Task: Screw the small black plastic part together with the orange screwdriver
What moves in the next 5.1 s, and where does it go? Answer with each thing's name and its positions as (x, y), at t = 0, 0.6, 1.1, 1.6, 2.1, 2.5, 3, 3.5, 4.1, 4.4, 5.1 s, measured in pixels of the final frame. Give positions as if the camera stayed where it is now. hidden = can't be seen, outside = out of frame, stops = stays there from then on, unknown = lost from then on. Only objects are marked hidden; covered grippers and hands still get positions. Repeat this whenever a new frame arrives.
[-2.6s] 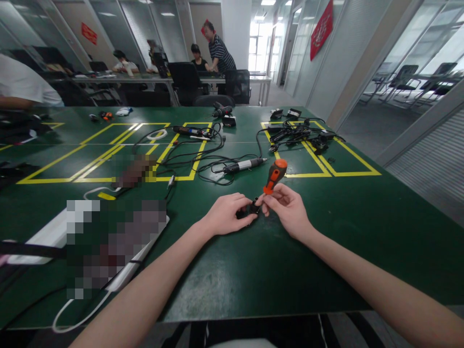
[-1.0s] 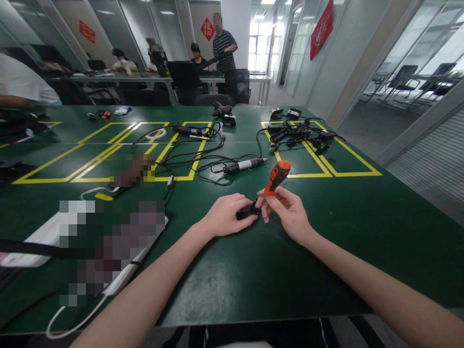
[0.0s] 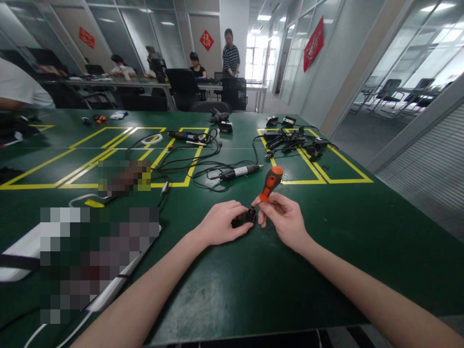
orange and black screwdriver: (270, 185) (270, 182) (273, 187) (263, 195) (271, 193) (270, 187) (268, 183) (265, 186) (264, 185) (274, 189) (277, 186)

